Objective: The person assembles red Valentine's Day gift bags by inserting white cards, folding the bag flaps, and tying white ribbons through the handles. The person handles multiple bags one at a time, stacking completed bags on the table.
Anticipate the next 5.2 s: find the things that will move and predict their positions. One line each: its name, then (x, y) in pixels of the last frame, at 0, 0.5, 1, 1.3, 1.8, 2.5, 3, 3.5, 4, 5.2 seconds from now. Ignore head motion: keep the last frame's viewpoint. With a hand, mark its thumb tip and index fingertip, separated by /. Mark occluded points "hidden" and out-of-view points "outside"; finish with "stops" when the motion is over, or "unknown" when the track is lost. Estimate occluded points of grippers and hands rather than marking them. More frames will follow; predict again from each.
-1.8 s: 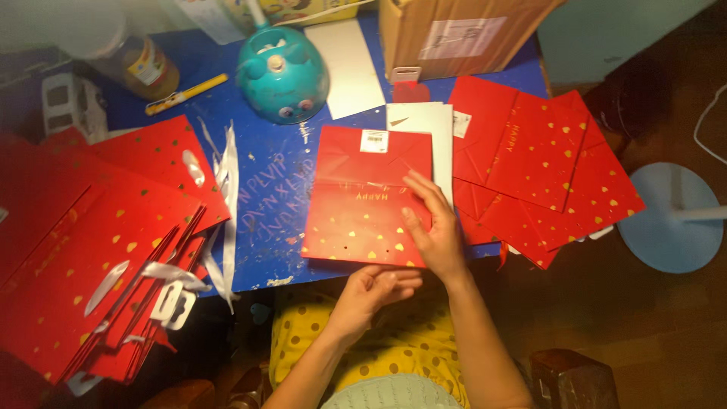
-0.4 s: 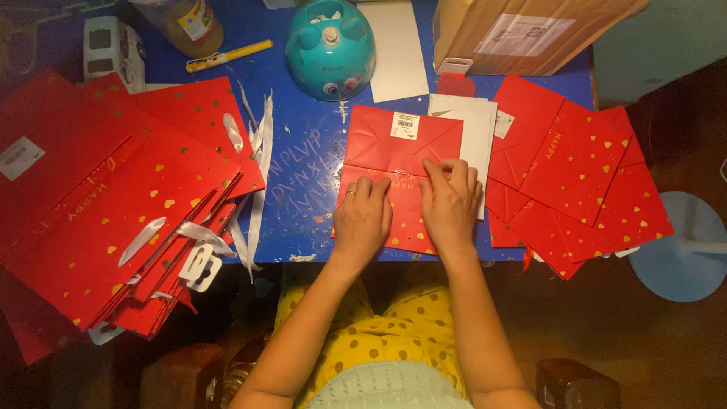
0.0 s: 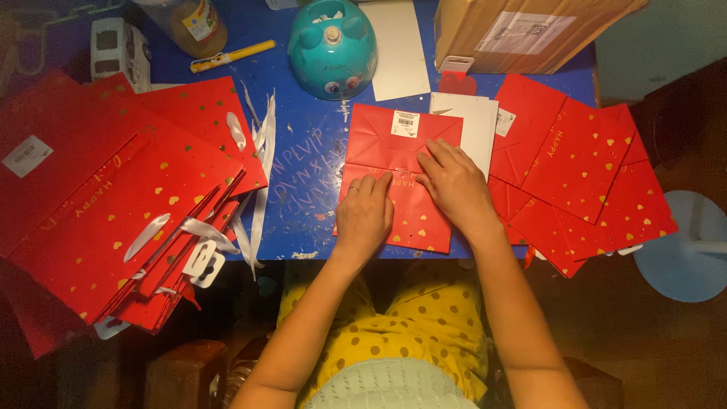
red Valentine's gift bag: (400, 178) (401, 176) (402, 177) (401, 175) (408, 173) (407, 170) (406, 172) (404, 176) (404, 176) (384, 188)
left hand: (386, 197)/(388, 172) (388, 192)/(391, 168) (405, 175)/(398, 167) (407, 168)/(398, 154) (370, 132)/(370, 126) outside (314, 50)/(325, 7) (390, 248)/(395, 203) (387, 212)/(400, 191) (373, 233)/(392, 215)
right hand: (417, 178)/(422, 156) (421, 165)/(425, 155) (423, 163)/(427, 152) (422, 160)/(424, 150) (424, 156)/(425, 149) (430, 149)/(432, 144) (430, 152)/(431, 146) (429, 157)/(432, 150) (406, 236)/(405, 231) (367, 204)/(364, 191)

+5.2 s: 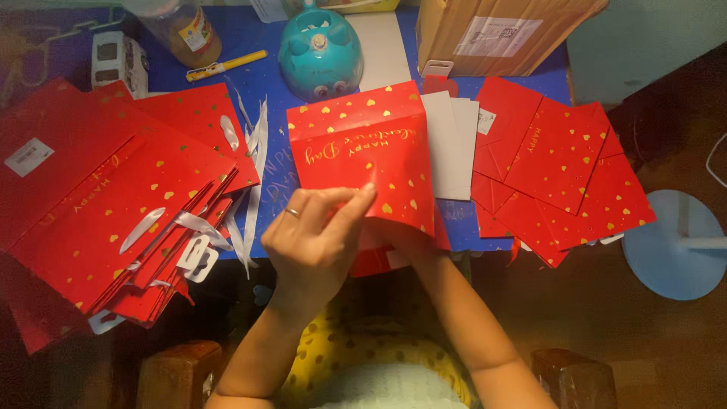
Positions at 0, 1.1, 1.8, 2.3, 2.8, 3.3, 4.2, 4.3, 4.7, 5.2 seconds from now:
red Valentine's gift bag: (366, 170) (372, 201) (381, 184) (374, 175) (366, 182) (349, 169) (322, 127) (334, 122) (367, 150) (354, 137)
white card insert: (446, 145) (435, 130) (463, 184) hidden hidden hidden hidden hidden hidden hidden
left hand: (354, 207)/(370, 186) (328, 173)/(335, 174) (343, 156)/(360, 136) (317, 201)/(348, 134) (299, 205)/(341, 142) (271, 195)/(312, 131) (257, 141)/(232, 94) (276, 161)/(239, 106) (312, 165)/(276, 125) (327, 173)/(306, 147)
right hand: (352, 191)/(349, 179) (431, 164)/(469, 140) (455, 189)/(463, 177) (438, 188)/(436, 190) (371, 162)/(369, 156) (346, 166)/(335, 154) (411, 170)/(411, 93) (447, 154)/(473, 55) (407, 164)/(420, 110) (395, 172)/(401, 147)

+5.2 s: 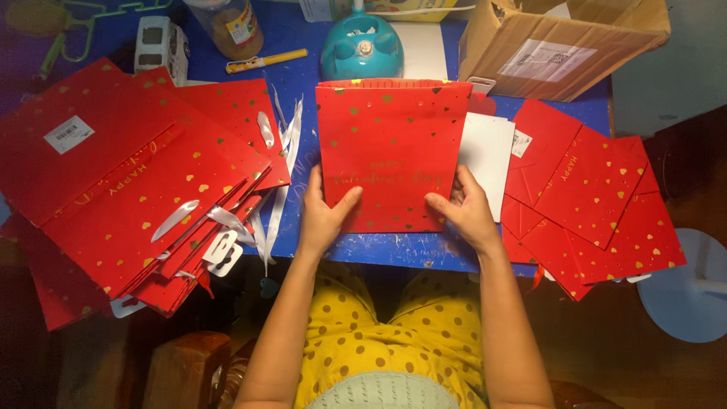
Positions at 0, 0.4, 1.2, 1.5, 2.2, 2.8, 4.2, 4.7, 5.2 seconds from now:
red Valentine's gift bag: (391, 157) (411, 217) (413, 181) (398, 196) stops
white satin ribbon: hidden hidden hidden (301, 168) (377, 194) (398, 218) (447, 204) (456, 234) (473, 260)
white satin ribbon: hidden hidden hidden (316, 143) (371, 200) (389, 220) (428, 218) (430, 220) (365, 176)
left hand: (359, 190)/(340, 161) (358, 201)/(351, 187) (331, 196)/(304, 170) (311, 190)/(312, 172) (356, 220)/(362, 209) (369, 230)/(387, 220) (409, 245)/(433, 233) (409, 246)/(426, 241) (372, 186)/(379, 175)
right hand: (427, 196)/(435, 170) (449, 196)/(447, 182) (445, 220)/(445, 209) (454, 226)/(447, 225) (402, 182)/(386, 172) (447, 193)/(416, 195) (461, 209)/(455, 194) (495, 206)/(492, 205) (487, 178)/(481, 178)

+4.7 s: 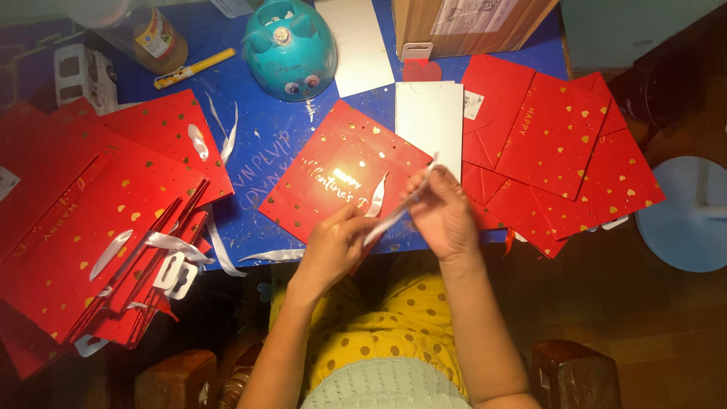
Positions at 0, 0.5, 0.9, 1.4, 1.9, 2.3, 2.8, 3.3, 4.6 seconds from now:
white satin ribbon: (403, 208) (427, 231) (425, 250) (386, 203) (400, 248) (401, 245) (411, 243) (382, 181) (391, 186)
white satin ribbon: (376, 199) (299, 166) (351, 143) (376, 155) (372, 160) (373, 160) (380, 164) (340, 233) (349, 220)
left hand: (360, 229)/(376, 221) (310, 175)/(313, 162) (377, 164)/(378, 144) (396, 176)/(385, 157) (381, 192)/(387, 178) (383, 193)/(389, 182) (389, 191)/(389, 191) (335, 160)/(338, 161) (385, 138)/(389, 127)
right hand: (436, 172)/(433, 172) (426, 143)/(422, 144) (414, 156)/(416, 157) (394, 203)/(391, 195) (400, 185)/(404, 186) (397, 187)/(399, 190) (405, 176)/(403, 169) (404, 191)/(397, 182) (406, 132)/(401, 120)

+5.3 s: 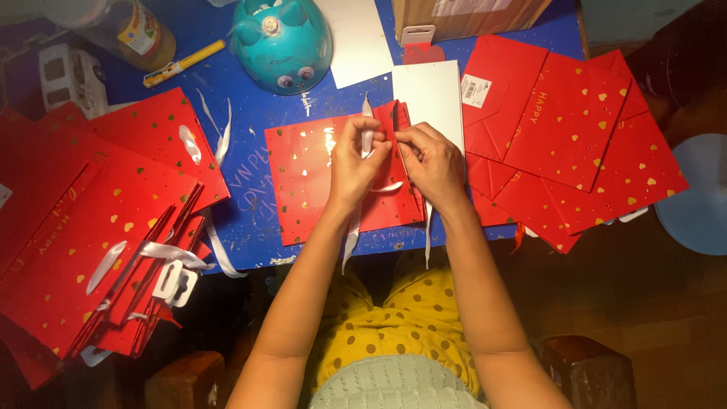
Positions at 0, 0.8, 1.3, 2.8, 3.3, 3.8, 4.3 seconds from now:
red Valentine's gift bag: (343, 174) (343, 175) (343, 178) (323, 186) (324, 185) (330, 186) (329, 188)
white satin ribbon: (393, 187) (396, 173) (401, 165) (392, 218) (392, 221) (382, 183) (377, 153)
white satin ribbon: (354, 222) (353, 221) (352, 227) (352, 173) (349, 173) (355, 248) (352, 256)
left hand: (392, 142)/(382, 127) (384, 134)/(384, 123) (386, 143)/(390, 136) (367, 160)/(357, 133) (363, 164)/(357, 140) (375, 179)/(378, 167) (379, 193)/(388, 185)
right hand: (400, 144)/(398, 134) (430, 111)/(424, 112) (452, 104)/(454, 91) (383, 173)/(374, 154) (379, 197)/(375, 193) (390, 182)/(387, 180) (373, 153)/(365, 150)

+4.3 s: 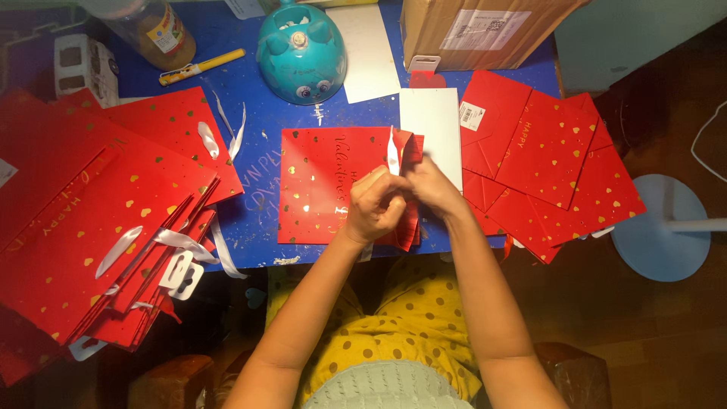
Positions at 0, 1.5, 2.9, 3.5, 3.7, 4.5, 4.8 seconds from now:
red Valentine's gift bag: (346, 186) (366, 179) (347, 184) (349, 180) (347, 178) stops
white satin ribbon: (394, 157) (413, 195) hidden hidden hidden hidden hidden
white satin ribbon: (367, 250) (362, 234) (443, 200) (466, 243) (439, 240) (392, 249) (394, 243)
left hand: (394, 193)/(404, 185) (359, 173)/(346, 154) (422, 233)/(421, 199) (406, 239)/(392, 198) (395, 229)/(386, 194) (375, 214)/(378, 209) (376, 211)/(378, 210)
right hand: (390, 157)/(382, 155) (410, 182)/(415, 202) (469, 186)/(466, 181) (529, 179)/(521, 176) (443, 187)/(442, 186) (387, 213)/(392, 208) (395, 204)/(398, 204)

